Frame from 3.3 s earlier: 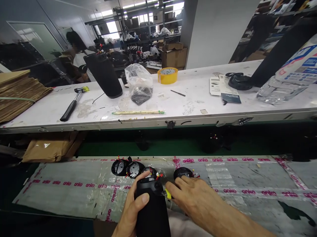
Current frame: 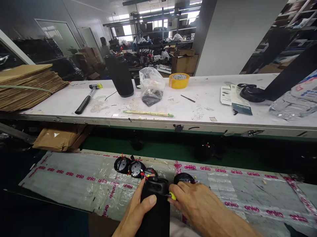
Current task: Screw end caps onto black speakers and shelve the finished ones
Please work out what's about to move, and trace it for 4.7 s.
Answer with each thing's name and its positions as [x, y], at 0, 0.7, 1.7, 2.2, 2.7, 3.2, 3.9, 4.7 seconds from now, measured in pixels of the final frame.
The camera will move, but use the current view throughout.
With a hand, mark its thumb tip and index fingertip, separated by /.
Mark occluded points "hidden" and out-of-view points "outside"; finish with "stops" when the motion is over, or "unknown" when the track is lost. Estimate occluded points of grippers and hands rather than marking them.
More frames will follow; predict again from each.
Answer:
yellow and black utility knife: [172, 196] [174, 199] [175, 197] [173, 200] [179, 192] [170, 196] [170, 197] [181, 183]
left hand: [151, 192]/[150, 176] [162, 202]/[154, 179] [161, 201]/[153, 176] [163, 201]/[154, 176] [145, 186]/[150, 177] [147, 195]/[150, 177] [156, 198]/[151, 177] [142, 189]/[146, 178]
right hand: [174, 196]/[175, 200] [176, 200]/[178, 202] [175, 199]/[176, 199] [177, 199]/[176, 200] [176, 193]/[173, 194] [170, 198]/[171, 199] [184, 199]/[177, 199] [175, 186]/[172, 186]

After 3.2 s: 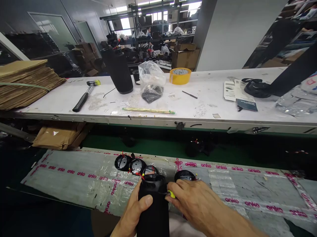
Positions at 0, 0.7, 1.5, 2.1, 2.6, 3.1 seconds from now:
yellow and black utility knife: [172, 194] [172, 196] [183, 182] [166, 196] [168, 196] [168, 197]
left hand: [148, 194]/[150, 176] [157, 197]/[152, 176] [142, 188]/[147, 177] [154, 200]/[150, 176] [155, 203]/[148, 174] [158, 204]/[147, 176]
right hand: [171, 197]/[172, 197] [186, 197]/[179, 198] [177, 185]/[174, 185] [165, 196]/[162, 194] [176, 196]/[169, 202] [179, 198]/[172, 204]

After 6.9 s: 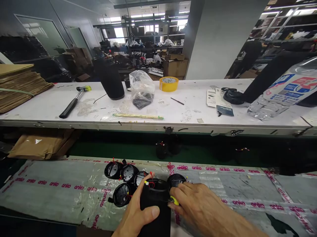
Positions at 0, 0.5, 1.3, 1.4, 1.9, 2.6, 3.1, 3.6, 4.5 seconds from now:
yellow and black utility knife: [175, 201] [177, 205] [179, 208] [179, 208] [183, 203] [173, 202] [175, 204] [172, 205] [169, 201]
left hand: [157, 208]/[154, 175] [160, 210]/[155, 174] [164, 209]/[154, 176] [165, 209]/[153, 177] [159, 207]/[154, 177] [163, 205]/[153, 175] [162, 206]/[153, 177] [160, 205]/[151, 179] [162, 201]/[151, 180]
right hand: [171, 205]/[173, 202] [172, 207]/[175, 204] [175, 208]/[177, 207] [177, 208]/[178, 207] [177, 200]/[176, 200] [171, 203]/[174, 205] [176, 205]/[176, 207] [180, 207]/[175, 208] [169, 203]/[172, 202]

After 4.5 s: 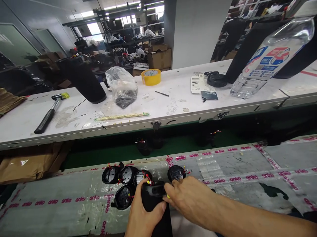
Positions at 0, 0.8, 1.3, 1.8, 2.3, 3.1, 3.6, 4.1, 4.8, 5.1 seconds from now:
yellow and black utility knife: [168, 196] [168, 199] [168, 196] [170, 196] [166, 200] [181, 191] [170, 199] [171, 203] stops
black cylindrical speaker: [156, 209] [154, 210] [154, 210] [151, 208] [148, 210] [149, 209] [148, 195] [149, 206] [151, 214] [154, 214]
left hand: [160, 199]/[148, 180] [151, 202]/[151, 179] [151, 204]/[151, 180] [153, 198]/[145, 175] [152, 196]/[141, 178] [148, 194]/[138, 178] [131, 184]/[129, 170] [145, 196]/[147, 178] [159, 210]/[151, 181] [160, 207]/[147, 183]
right hand: [168, 198]/[170, 197] [170, 199]/[172, 197] [167, 199]/[171, 197] [168, 199]/[172, 199] [168, 199]/[167, 202] [172, 191]/[168, 187] [159, 226]/[160, 188] [177, 205]/[165, 199] [177, 198]/[172, 204] [185, 206]/[178, 206]

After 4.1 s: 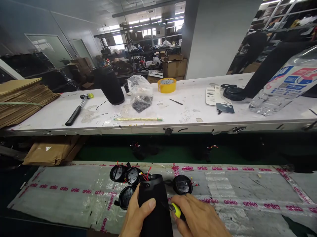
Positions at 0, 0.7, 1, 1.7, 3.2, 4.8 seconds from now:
yellow and black utility knife: [176, 210] [176, 209] [176, 210] [183, 196] [219, 191] hidden
black cylindrical speaker: [155, 207] [157, 216] [159, 217] [158, 213] hidden hidden
round black end cap with strap: hidden hidden hidden hidden [203, 179] [205, 187]
left hand: [152, 196]/[154, 180] [166, 213]/[159, 183] [166, 211]/[153, 185] [163, 204]/[160, 184] [144, 143]/[141, 136] [146, 177]/[143, 160]
right hand: [182, 214]/[171, 204] [183, 206]/[178, 210] [190, 216]/[183, 215] [180, 200]/[182, 202] [205, 187]/[214, 180] unknown

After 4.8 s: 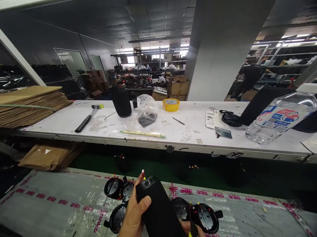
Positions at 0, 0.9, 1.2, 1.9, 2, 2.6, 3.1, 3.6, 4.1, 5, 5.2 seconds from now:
yellow and black utility knife: hidden hidden [178, 229] [189, 234] outside outside [185, 236] [199, 225] [181, 234] [177, 235] [178, 236]
black cylindrical speaker: [158, 209] [154, 229] [155, 232] outside outside outside outside outside [164, 236] outside outside
left hand: [147, 194]/[143, 175] [148, 219]/[156, 197] [138, 214]/[156, 201] [156, 227]/[162, 198] [158, 228]/[162, 198] [165, 236]/[165, 199] outside/[163, 199] [156, 221]/[164, 201] [168, 236]/[171, 207] outside/[161, 204] outside/[160, 204]

